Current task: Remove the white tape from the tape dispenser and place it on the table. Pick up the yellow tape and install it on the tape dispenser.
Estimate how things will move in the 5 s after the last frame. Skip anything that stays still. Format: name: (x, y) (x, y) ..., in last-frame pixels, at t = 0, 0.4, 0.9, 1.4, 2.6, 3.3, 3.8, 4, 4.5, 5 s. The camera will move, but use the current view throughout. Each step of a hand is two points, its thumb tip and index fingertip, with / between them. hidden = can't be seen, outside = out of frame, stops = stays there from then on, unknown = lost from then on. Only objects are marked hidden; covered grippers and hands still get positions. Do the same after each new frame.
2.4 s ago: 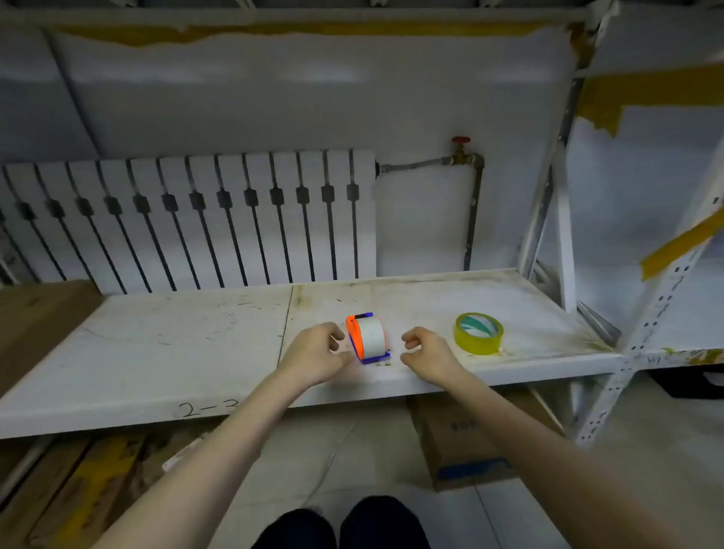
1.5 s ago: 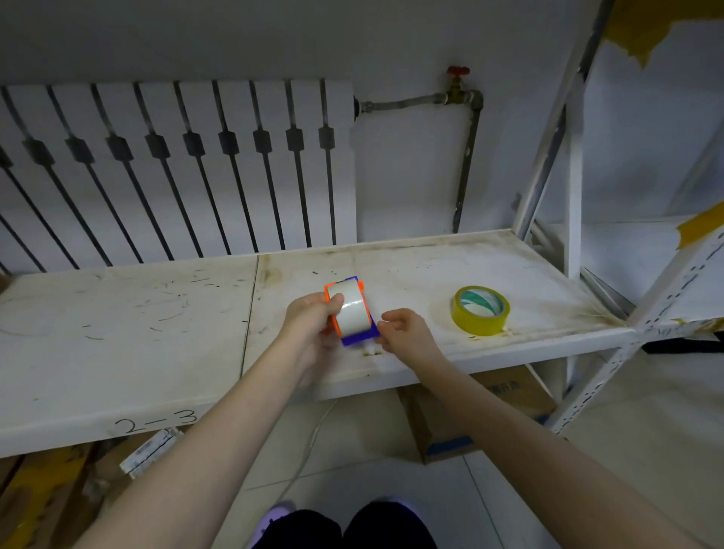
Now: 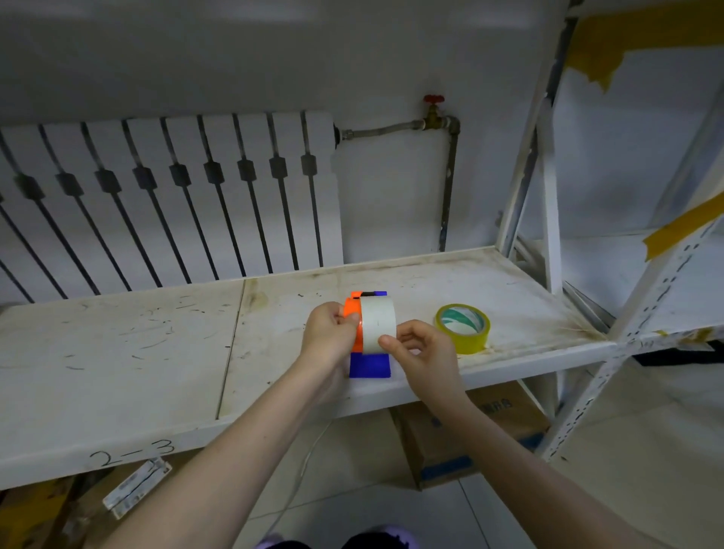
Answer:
orange and blue tape dispenser: (365, 333) (376, 329) (383, 337) (385, 329) (341, 324) (297, 318) (251, 311) (266, 309) (274, 324) (282, 324)
white tape roll: (378, 324) (393, 318) (448, 307) (511, 290) (518, 318) stops
yellow tape roll: (462, 328) (462, 328) (462, 328) (462, 328) (438, 327) (348, 322) (310, 334) (321, 337) (327, 347) (308, 349)
left hand: (353, 308)/(355, 315) (370, 304)/(367, 308) (371, 308)/(374, 313) (375, 309)/(380, 317) (331, 317)/(338, 320) (296, 325)/(298, 318) (264, 351)/(267, 343) (272, 352)/(276, 342) (274, 358)/(269, 361) (269, 339)/(278, 322)
right hand: (382, 335)/(391, 335) (404, 324)/(401, 322) (455, 321)/(455, 319) (515, 308)/(514, 299) (441, 334)/(440, 329) (353, 319)/(349, 320) (320, 332)/(311, 333) (334, 335)/(323, 337) (335, 334)/(327, 344) (314, 333)/(309, 334)

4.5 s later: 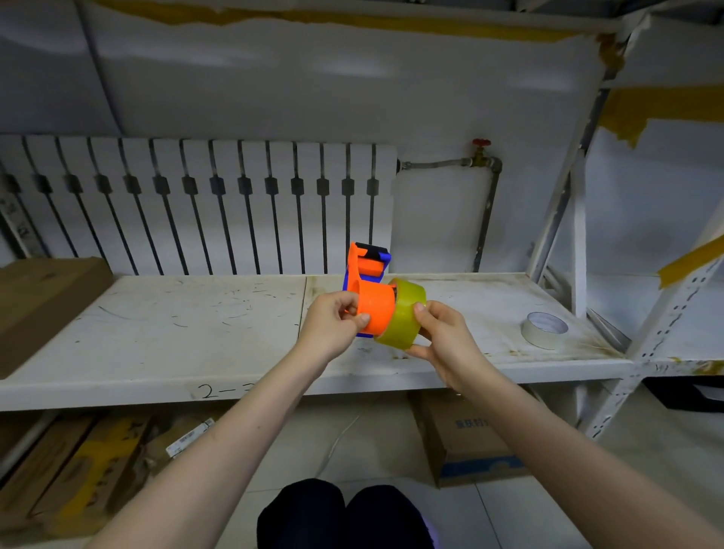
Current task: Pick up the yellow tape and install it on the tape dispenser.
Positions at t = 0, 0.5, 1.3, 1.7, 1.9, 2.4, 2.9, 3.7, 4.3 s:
orange and blue tape dispenser: (369, 291) (375, 291) (372, 298) (385, 304) (391, 299) (374, 321) (374, 334) (365, 340) (372, 342)
yellow tape roll: (402, 314) (390, 311) (372, 308) (387, 313) (392, 314) (370, 335) stops
left hand: (368, 314)/(362, 317) (369, 298)/(370, 291) (368, 318)/(373, 296) (376, 325)/(385, 300) (377, 335)/(387, 308) (356, 366)/(366, 341) (353, 371)/(369, 349) (355, 334)/(360, 337) (358, 333)/(362, 332)
right hand: (413, 302)/(402, 312) (401, 297)/(395, 299) (399, 291)/(381, 302) (425, 297)/(409, 307) (411, 311)/(388, 337) (378, 341)/(376, 348) (361, 331)/(368, 318) (367, 362)/(359, 329) (361, 358)/(367, 319)

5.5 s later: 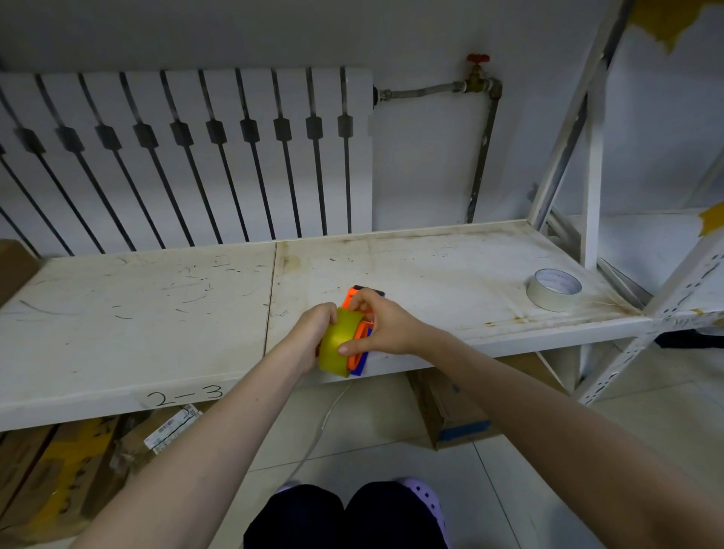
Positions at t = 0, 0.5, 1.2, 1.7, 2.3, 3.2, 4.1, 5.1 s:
left hand: (335, 325)/(340, 324) (331, 321)/(333, 325) (328, 332)/(331, 331) (326, 324)/(330, 331) (328, 319)/(333, 325) (330, 321)/(332, 322) (343, 310)/(344, 316) (334, 318)/(334, 318)
right hand: (338, 347)/(346, 308) (339, 335)/(346, 306) (341, 323)/(351, 300) (342, 320)/(352, 299) (338, 362)/(338, 293) (337, 355)/(343, 310) stops

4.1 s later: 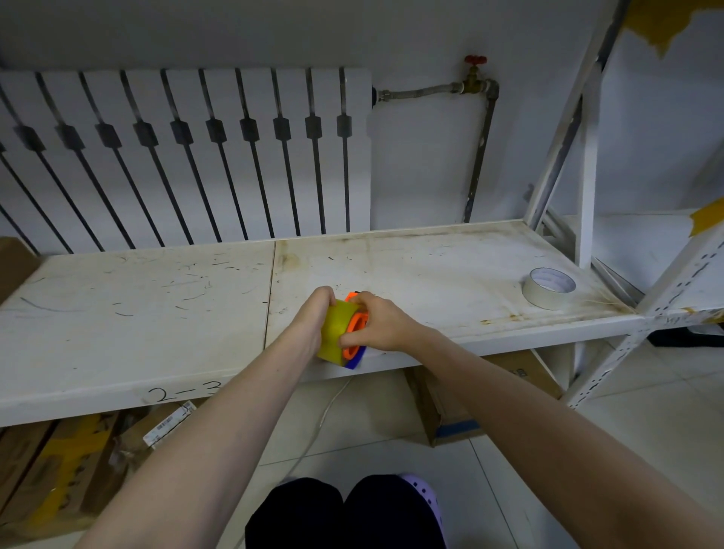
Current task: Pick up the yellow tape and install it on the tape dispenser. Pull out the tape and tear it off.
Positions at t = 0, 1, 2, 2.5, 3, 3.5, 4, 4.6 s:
orange and blue tape dispenser: (348, 331) (347, 330) (349, 329) (350, 329) (344, 339) (353, 338) (359, 339) (326, 336)
yellow tape roll: (339, 333) (338, 334) (338, 335) (345, 335) (340, 334) (344, 329) (341, 337) (309, 332)
left hand: (342, 307)/(343, 313) (333, 314)/(333, 315) (328, 333)/(330, 329) (342, 341)/(348, 331) (363, 346)/(342, 326) (357, 334)/(345, 308) (350, 352)/(336, 322) (308, 340)/(301, 305)
right hand: (337, 343)/(347, 306) (334, 346)/(344, 306) (339, 348)/(345, 308) (343, 308)/(341, 302) (355, 299)/(360, 304) (347, 290)/(352, 311) (363, 225)/(362, 246) (404, 271)/(411, 269)

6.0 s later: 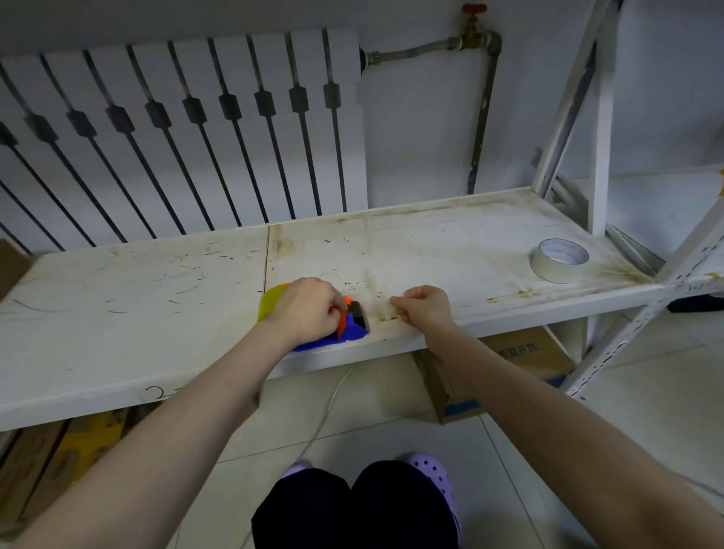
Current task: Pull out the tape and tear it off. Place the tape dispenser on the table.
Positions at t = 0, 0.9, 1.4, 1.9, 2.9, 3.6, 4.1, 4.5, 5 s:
orange and blue tape dispenser: (320, 318) (320, 320) (320, 319) (321, 317) (325, 314) (330, 313) (352, 300) (361, 291) (359, 286)
yellow tape roll: (286, 311) (287, 311) (284, 311) (287, 311) (292, 308) (294, 311) (318, 316) hidden hidden
left hand: (333, 305)/(350, 305) (330, 315)/(348, 316) (326, 315)/(336, 319) (332, 323)/(333, 326) (375, 333)/(361, 300) (379, 321)/(365, 290) (389, 298)/(364, 259) (394, 296)/(365, 256) (390, 290)/(357, 259)
right hand: (394, 302)/(403, 299) (392, 309)/(397, 302) (388, 302)/(397, 298) (391, 302)/(395, 296) (402, 297)/(411, 296) (399, 281)/(416, 273) (397, 248)/(411, 236) (384, 235)/(392, 225) (385, 234)/(386, 232)

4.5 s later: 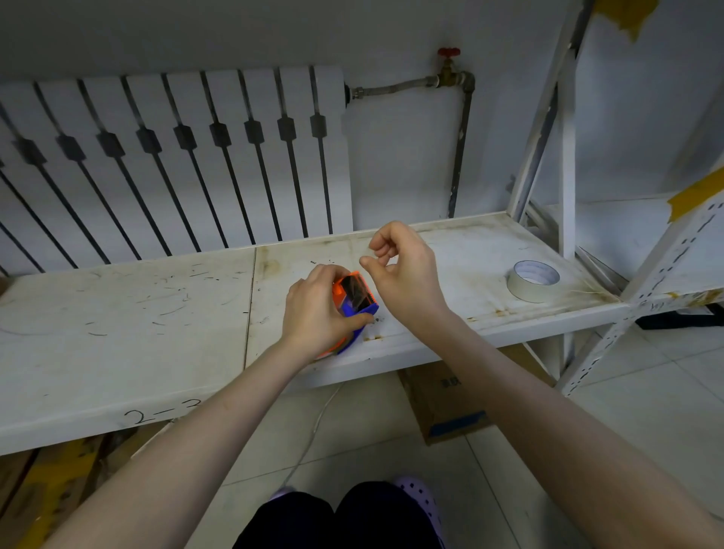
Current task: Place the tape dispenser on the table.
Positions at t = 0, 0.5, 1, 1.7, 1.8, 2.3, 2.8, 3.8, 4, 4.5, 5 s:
orange and blue tape dispenser: (345, 311) (343, 306) (344, 308) (342, 310) (340, 310) (327, 313) (335, 307) (318, 300) (321, 305) (437, 304) (472, 266)
yellow tape roll: hidden hidden hidden (326, 342) (323, 341) (317, 340) (329, 337) (334, 330) (343, 332) (447, 323) (475, 279)
left hand: (377, 316)/(349, 278) (373, 310)/(341, 281) (377, 313)/(340, 279) (367, 310)/(344, 267) (365, 310)/(343, 267) (349, 310)/(335, 266) (350, 303)/(335, 257) (292, 251)/(279, 253) (299, 255)/(284, 265) (340, 313)/(341, 317) (362, 270)/(368, 266)
right hand: (366, 258)/(374, 249) (367, 257)/(368, 256) (383, 254)/(387, 253) (372, 275)/(382, 272) (367, 280)/(376, 280) (344, 290)/(337, 302) (353, 285)/(352, 296) (333, 352)/(359, 272) (321, 393)/(356, 267) (421, 343)/(470, 284) (450, 296)/(496, 258)

